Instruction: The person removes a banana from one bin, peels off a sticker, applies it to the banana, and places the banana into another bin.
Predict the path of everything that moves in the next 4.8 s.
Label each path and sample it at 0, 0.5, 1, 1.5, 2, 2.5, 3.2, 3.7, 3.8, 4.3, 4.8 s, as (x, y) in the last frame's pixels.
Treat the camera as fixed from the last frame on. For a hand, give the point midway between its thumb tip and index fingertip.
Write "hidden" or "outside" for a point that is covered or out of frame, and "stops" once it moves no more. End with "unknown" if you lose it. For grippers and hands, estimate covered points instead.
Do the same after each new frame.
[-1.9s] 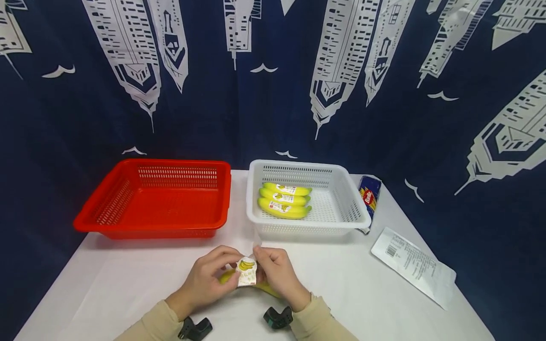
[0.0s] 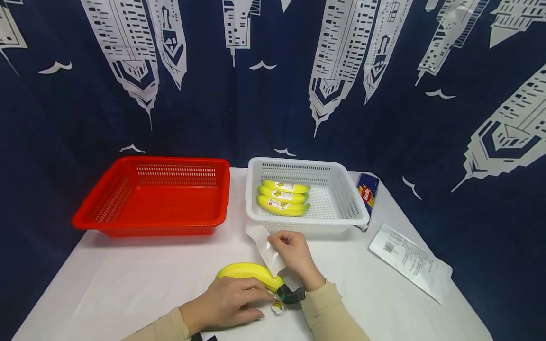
printed fruit sticker: (276, 305) (269, 302) (252, 295) (242, 277) (246, 269) (248, 272) (248, 271) (247, 268) (249, 267) stops
white sticker backing strip: (267, 251) (271, 252) (286, 246) (295, 247) (299, 249) stops
left hand: (274, 307) (270, 305) (258, 290) (251, 273) (252, 263) (247, 269) (248, 270) (248, 268) (248, 268) (246, 265) (246, 262)
right hand: (273, 241) (278, 240) (320, 243) (306, 235) (258, 270) (262, 271) (263, 270) (261, 270) (260, 268) (256, 262) (256, 261)

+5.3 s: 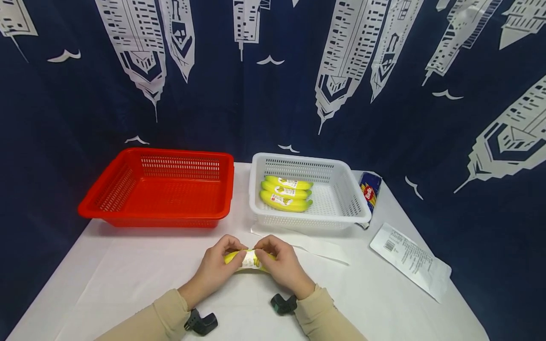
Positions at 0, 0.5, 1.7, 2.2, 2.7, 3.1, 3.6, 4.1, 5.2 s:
yellow banana: (250, 260) (249, 259) (254, 260) (252, 264) (253, 263) (253, 263) (253, 261) (272, 260) (296, 208)
printed fruit sticker: (252, 259) (250, 257) (255, 258) (255, 261) (255, 260) (255, 260) (257, 258) (276, 257) hidden
left hand: (250, 251) (251, 250) (258, 260) (253, 252) (237, 234) (235, 231) (236, 230) (254, 221) (263, 211)
right hand: (260, 251) (257, 254) (264, 257) (269, 244) (293, 229) (262, 252) (264, 262) (283, 261) (303, 206)

